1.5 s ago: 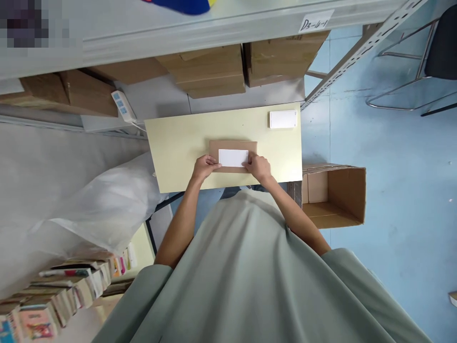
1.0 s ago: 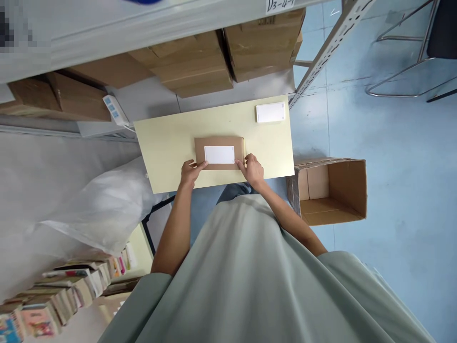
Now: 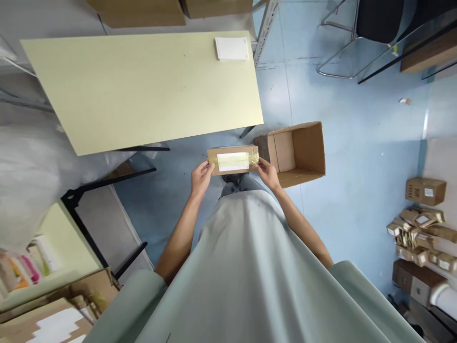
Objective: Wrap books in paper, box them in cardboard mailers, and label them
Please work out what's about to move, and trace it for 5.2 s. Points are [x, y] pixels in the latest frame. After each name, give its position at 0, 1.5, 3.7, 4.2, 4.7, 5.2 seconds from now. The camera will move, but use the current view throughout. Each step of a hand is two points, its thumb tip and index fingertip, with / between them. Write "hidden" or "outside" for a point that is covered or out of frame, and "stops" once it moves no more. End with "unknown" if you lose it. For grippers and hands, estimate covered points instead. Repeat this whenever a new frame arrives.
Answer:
small labeled cardboard mailer: [233, 160] [300, 158] [261, 128] [258, 129] stops
left hand: [214, 162]/[211, 161] [287, 164]/[283, 160] [259, 131]/[252, 131] unknown

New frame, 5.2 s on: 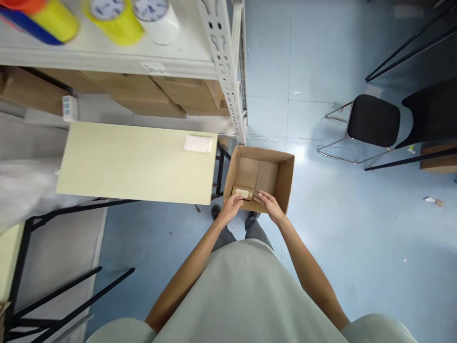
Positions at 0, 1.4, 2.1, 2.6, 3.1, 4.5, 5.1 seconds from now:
left hand: [245, 200]/[244, 196] outside outside outside outside outside outside
right hand: [256, 192]/[255, 191] outside outside outside outside outside outside

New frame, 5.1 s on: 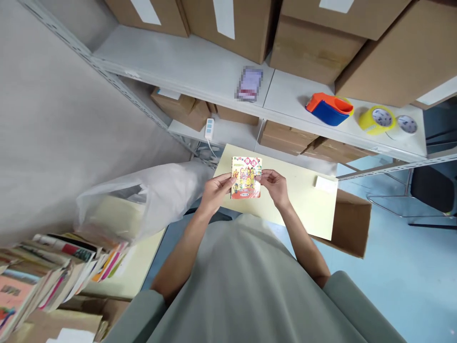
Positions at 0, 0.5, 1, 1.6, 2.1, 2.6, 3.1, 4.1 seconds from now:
small cartoon book with blue back: [246, 177] [253, 171] [257, 177] [251, 170] [256, 175] [253, 178] [253, 183] [249, 181]
left hand: [238, 177]/[240, 175] [257, 177]/[256, 170] [247, 180]/[245, 179] [246, 178]/[245, 173] [244, 175]/[237, 167] [247, 182]/[240, 174] [240, 182]/[239, 186] [243, 179]/[232, 187]
right hand: [256, 176]/[259, 173] [249, 176]/[250, 170] [266, 178]/[261, 178] [259, 177]/[256, 170] [267, 177]/[259, 177] [266, 180]/[265, 179] [267, 186]/[263, 186] [262, 179]/[265, 189]

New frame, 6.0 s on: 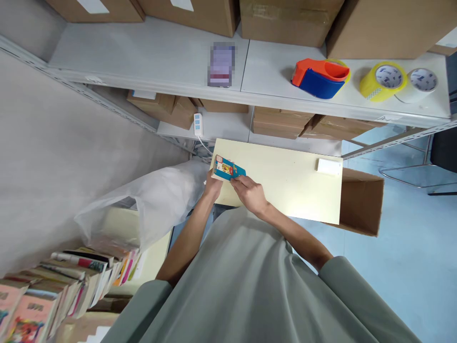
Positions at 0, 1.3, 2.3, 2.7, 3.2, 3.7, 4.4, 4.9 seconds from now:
small cartoon book with blue back: [228, 170] [224, 157] stops
white translucent wrapping sheet: hidden hidden hidden [165, 203] [100, 238] [42, 258] [77, 231] [207, 193]
left hand: [230, 168]/[229, 164] [202, 186]/[205, 178] [153, 197]/[146, 194] [153, 199]/[157, 196] [109, 229]/[105, 227] [41, 246]/[12, 236] [51, 203]/[66, 193] [194, 195]/[199, 183]
right hand: [233, 183]/[227, 183] [219, 177]/[221, 171] [100, 242]/[110, 236] [106, 244]/[117, 238] [97, 236]/[106, 226] [47, 250]/[79, 231] [83, 237]/[122, 208] [225, 183]/[235, 182]

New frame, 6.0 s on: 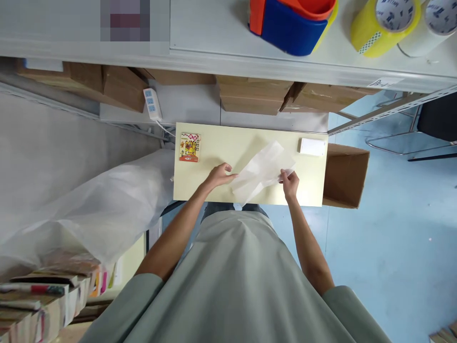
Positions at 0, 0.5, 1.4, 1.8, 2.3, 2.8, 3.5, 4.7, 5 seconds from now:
small cartoon book with blue back: [189, 147] [189, 147] [189, 147] [189, 147] [189, 147] [189, 148] [193, 150] [255, 168] [255, 168]
white translucent wrapping sheet: [261, 172] [256, 169] [246, 173] [244, 167] stops
left hand: [239, 177]/[233, 172] [232, 165]/[234, 165] [244, 179]/[235, 160] [245, 175]/[236, 156] [242, 183]/[233, 156] [195, 158]/[179, 148] [188, 152]/[187, 156] [247, 172]/[247, 172] [247, 172]/[247, 171]
right hand: [282, 169]/[282, 174] [277, 173]/[278, 180] [273, 180]/[275, 186] [241, 170]/[247, 156] [258, 174]/[268, 160] [203, 171]/[202, 157] [198, 163]/[204, 154] [263, 172]/[263, 172] [272, 172]/[274, 171]

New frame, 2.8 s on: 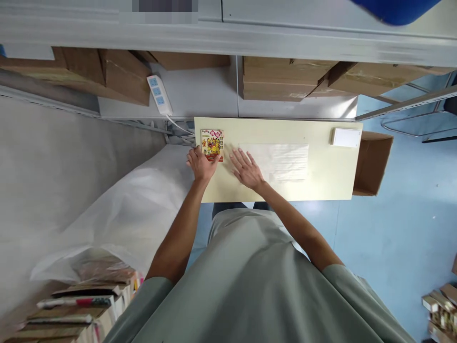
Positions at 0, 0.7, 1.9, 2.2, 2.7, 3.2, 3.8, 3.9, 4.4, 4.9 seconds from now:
small cartoon book with blue back: [211, 145] [219, 148] [282, 162] stops
white translucent wrapping sheet: [273, 162] [273, 162] [273, 162] [273, 162] [272, 162] [267, 163] [267, 161] [266, 161] stops
left hand: [218, 155]/[200, 144] [214, 150]/[211, 154] [274, 167]/[273, 167] [274, 167]/[273, 166] [274, 167]/[272, 167] [275, 169]/[272, 165] [285, 170]/[277, 168] [283, 172]/[280, 170] [294, 170]/[282, 165] [284, 173]/[281, 172]
right hand: [232, 170]/[228, 154] [226, 161]/[228, 150] [290, 166]/[289, 166] [300, 166]/[300, 165] [299, 166]/[301, 165] [284, 167]/[282, 161] [290, 151]/[292, 148] [288, 151]/[291, 150] [287, 149]/[291, 146] [290, 154]/[281, 151]

